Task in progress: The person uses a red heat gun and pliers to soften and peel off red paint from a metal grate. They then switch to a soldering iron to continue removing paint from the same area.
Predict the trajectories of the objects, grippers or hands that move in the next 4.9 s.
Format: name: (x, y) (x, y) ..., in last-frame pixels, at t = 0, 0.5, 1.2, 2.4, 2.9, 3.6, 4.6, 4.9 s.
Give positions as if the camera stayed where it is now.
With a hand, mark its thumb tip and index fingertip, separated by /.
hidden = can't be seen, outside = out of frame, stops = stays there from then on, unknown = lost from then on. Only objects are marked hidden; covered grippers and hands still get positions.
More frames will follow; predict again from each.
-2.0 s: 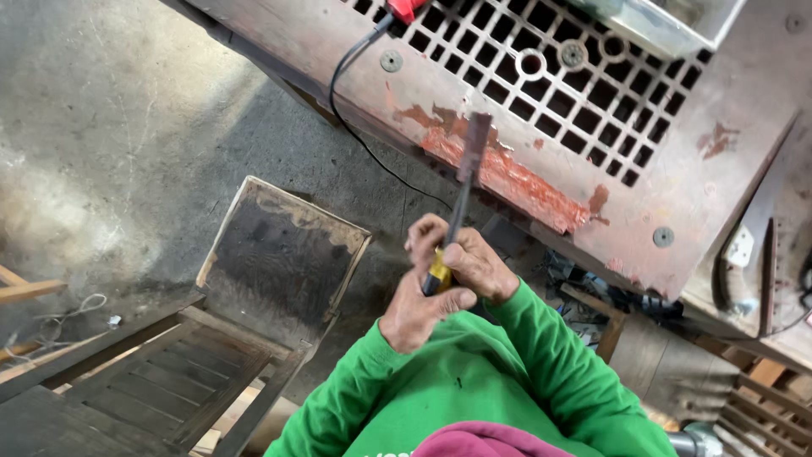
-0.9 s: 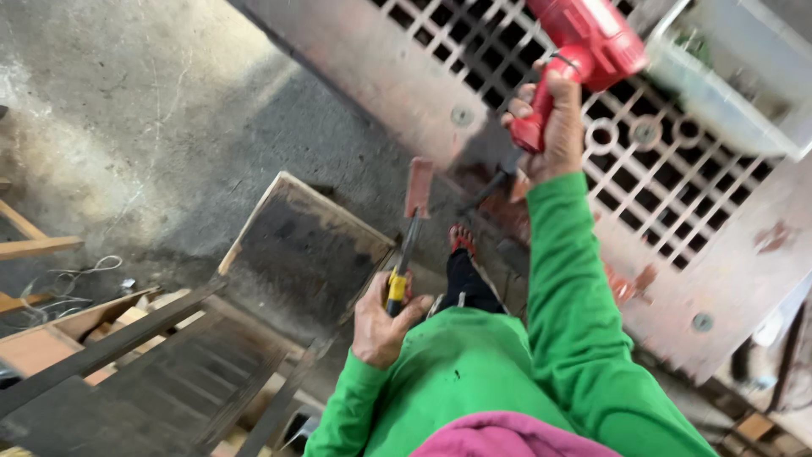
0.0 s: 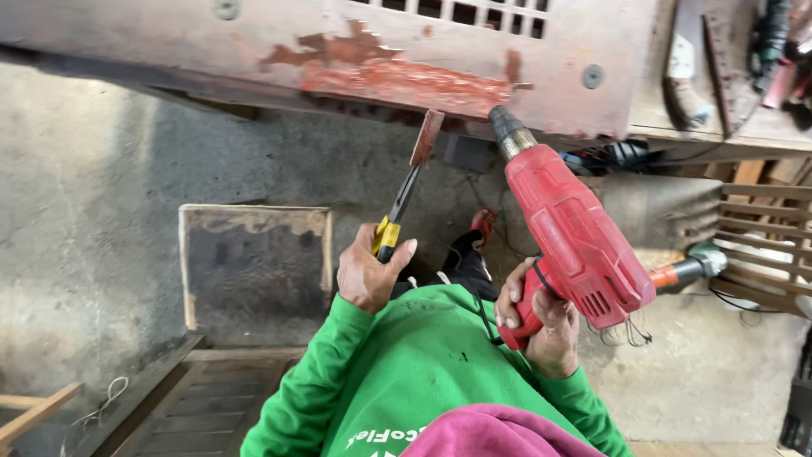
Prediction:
red heat gun: (571, 235) (722, 215) (732, 203) (682, 174) (663, 176) (710, 188) (703, 170) (703, 169)
yellow-handled long-nose pliers: (395, 218) (507, 197) (546, 165) (495, 163) (467, 171) (475, 179) (471, 170) (470, 171)
small reddish-brown flat strip: (426, 137) (571, 137) (609, 125) (551, 96) (507, 94) (519, 109) (515, 94) (514, 95)
left hand: (412, 245)/(386, 231) (517, 225)/(483, 212) (556, 187)/(519, 177) (498, 197)/(467, 180) (481, 199)/(446, 181) (487, 206)/(456, 188) (485, 198)/(451, 182) (485, 199)/(450, 183)
right hand: (545, 300)/(531, 262) (704, 278)/(638, 252) (702, 265)/(656, 250) (689, 222)/(638, 213) (682, 245)/(630, 231) (681, 258)/(631, 224) (674, 239)/(631, 203) (675, 239)/(630, 205)

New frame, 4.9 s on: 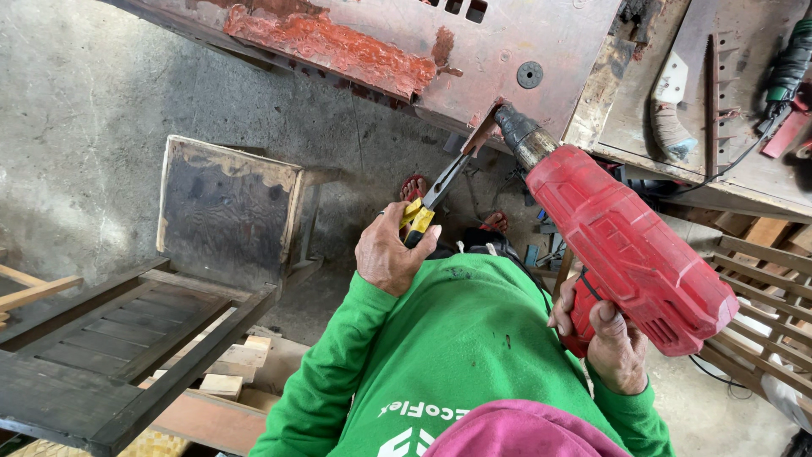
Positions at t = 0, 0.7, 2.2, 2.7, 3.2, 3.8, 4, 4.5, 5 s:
right hand: (608, 313)/(581, 264) (602, 319)/(580, 268) (596, 304)/(576, 259) (601, 306)/(575, 261) (603, 305)/(575, 259) (605, 308)/(582, 259) (601, 303)/(578, 257) (602, 305)/(579, 260) (598, 299)/(581, 253)

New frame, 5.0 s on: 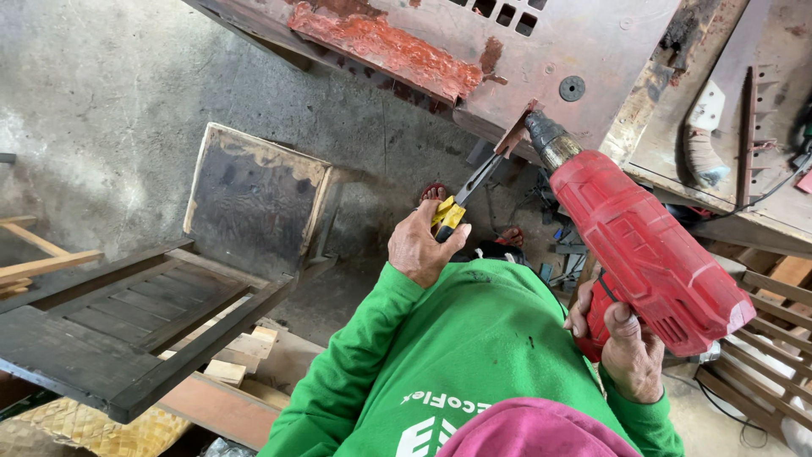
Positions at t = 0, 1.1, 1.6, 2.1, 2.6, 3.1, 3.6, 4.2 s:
red heat gun: (643, 251) (629, 251) (631, 254) (629, 253) (630, 250) (627, 240) (621, 240) (615, 244)
yellow-handled long-nose pliers: (461, 197) (454, 201) (451, 193) (450, 192) (450, 190) (455, 182) stops
small reddish-brown flat strip: (515, 131) (505, 131) (511, 126) (511, 125) (511, 123) (514, 110) (515, 105) (510, 112)
left hand: (468, 231)/(443, 207) (465, 231)/(437, 217) (454, 220)/(423, 198) (454, 219)/(423, 198) (454, 219)/(423, 195) (456, 209)/(429, 191) stops
right hand: (620, 313)/(604, 268) (619, 314)/(588, 280) (623, 315)/(594, 272) (622, 314)/(592, 271) (621, 311)/(591, 271) (610, 302)/(576, 285) (602, 303)/(585, 256) (598, 305)/(580, 264)

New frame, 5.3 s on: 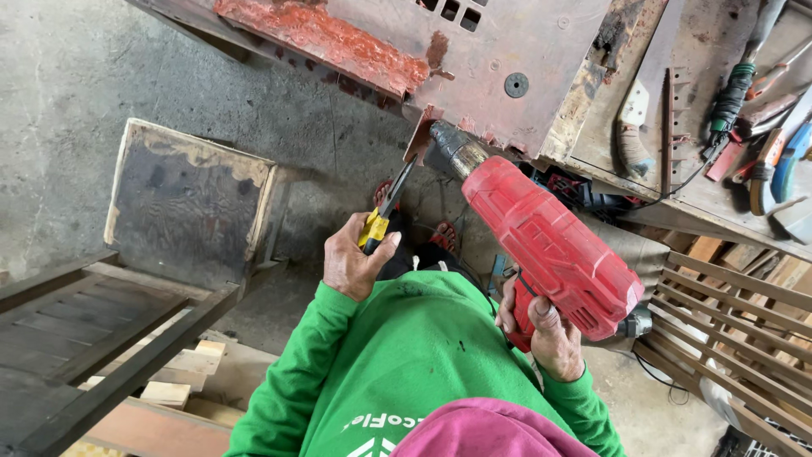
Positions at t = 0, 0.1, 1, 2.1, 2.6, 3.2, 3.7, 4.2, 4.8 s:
red heat gun: (546, 246) (546, 246) (535, 240) (418, 240) (417, 241) (434, 250) (437, 249) stops
yellow-handled long-nose pliers: (383, 211) (383, 211) (371, 216) (294, 203) (296, 201) (316, 204) stops
small reddish-brown flat strip: (422, 133) (422, 133) (403, 137) (325, 129) (325, 129) (358, 156) (362, 159) (365, 138) (359, 137)
left hand: (397, 236)/(378, 222) (398, 236)/(379, 222) (386, 241)/(367, 226) (302, 226)/(295, 213) (307, 225)/(294, 208) (318, 231)/(301, 208) (316, 232)/(303, 209) (317, 232)/(312, 218) (314, 234)/(310, 216)
right hand: (543, 307)/(521, 263) (543, 307)/(521, 263) (535, 302)/(511, 260) (400, 299)/(401, 267) (397, 303)/(398, 288) (406, 309)/(408, 294) (411, 306)/(411, 296) (417, 314)/(423, 279) (421, 308)/(423, 277)

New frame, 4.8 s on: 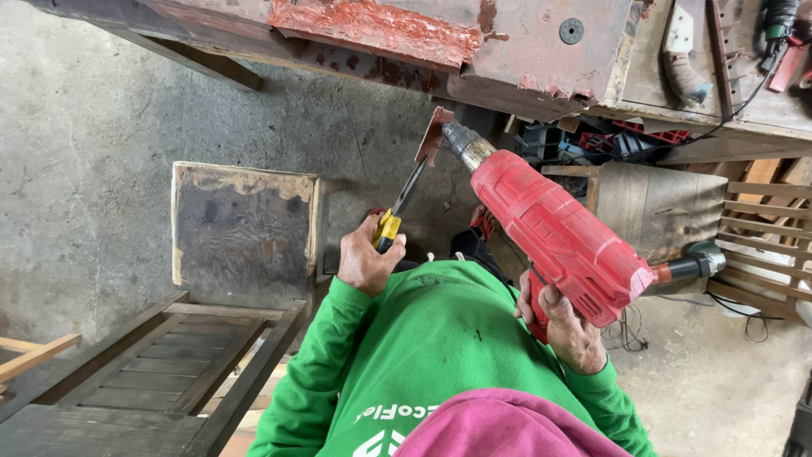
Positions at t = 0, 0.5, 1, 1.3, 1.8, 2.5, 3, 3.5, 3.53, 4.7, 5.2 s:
red heat gun: (556, 235) (556, 236) (552, 236) (557, 235) (561, 240) (551, 241) (571, 247) (552, 246) (552, 246) (557, 251) (571, 263)
small reddish-brown flat strip: (433, 135) (433, 138) (421, 132) (426, 134) (433, 136) (439, 165) (434, 142) (432, 144) (431, 144) (429, 151) (433, 154)
left hand: (401, 238)/(390, 221) (398, 237)/(385, 219) (400, 241)/(393, 239) (402, 246)/(397, 242) (401, 243)/(394, 239) (390, 242)/(375, 221) (393, 240)/(380, 221) (390, 240)/(379, 222) (390, 240)/(379, 223) (387, 239)/(375, 224) (390, 237)/(373, 220)
right hand: (553, 292)/(531, 262) (553, 295)/(530, 267) (552, 294)/(526, 271) (558, 295)/(534, 258) (560, 300)/(535, 267) (544, 296)/(526, 294) (563, 305)/(538, 288) (549, 302)/(527, 278) (548, 301)/(526, 278) (553, 306)/(525, 295) (560, 321)/(530, 312)

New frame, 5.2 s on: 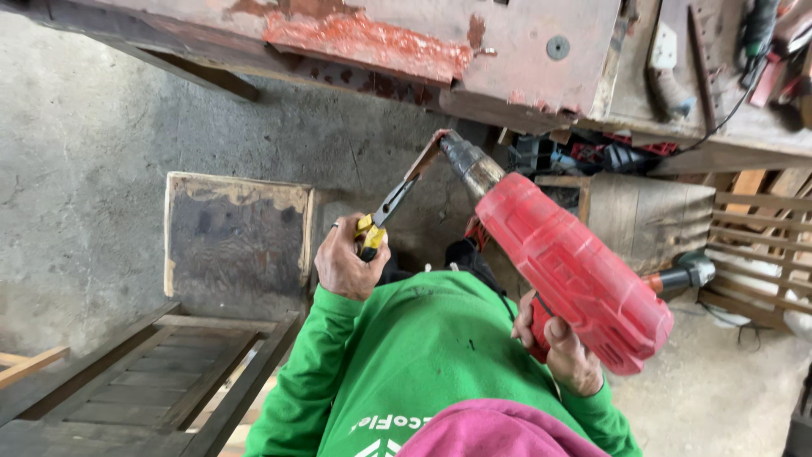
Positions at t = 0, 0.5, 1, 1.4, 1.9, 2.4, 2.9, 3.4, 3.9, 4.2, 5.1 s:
red heat gun: (568, 267) (601, 276) (604, 270) (594, 252) (618, 249) (588, 292) (546, 313) (551, 292) (554, 267) (552, 260) (557, 254)
yellow-handled long-nose pliers: (382, 217) (380, 203) (381, 200) (377, 198) (391, 185) (401, 160) (405, 151) (410, 152) (395, 172) (391, 177) (376, 182)
small reddish-brown flat strip: (426, 154) (438, 139) (441, 133) (421, 123) (453, 112) (488, 117) (506, 114) (504, 98) (464, 103) (455, 106) (439, 112)
left hand: (384, 240)/(366, 222) (380, 226)/(356, 207) (380, 220)/(357, 201) (385, 219)/(362, 204) (391, 210)/(372, 184) (389, 187)/(376, 155) (386, 176)/(375, 137) (399, 184)/(382, 151) (390, 202)/(371, 187) (389, 207)/(370, 189) (373, 209)/(346, 184)
right hand: (557, 328)/(526, 315) (564, 330)/(545, 310) (567, 326)/(546, 306) (564, 312)/(538, 285) (583, 306)/(554, 281) (544, 338)/(517, 316) (484, 332)/(503, 293) (499, 323)/(491, 306) (519, 303)/(512, 278) (521, 301)/(512, 279) (531, 304)/(522, 259)

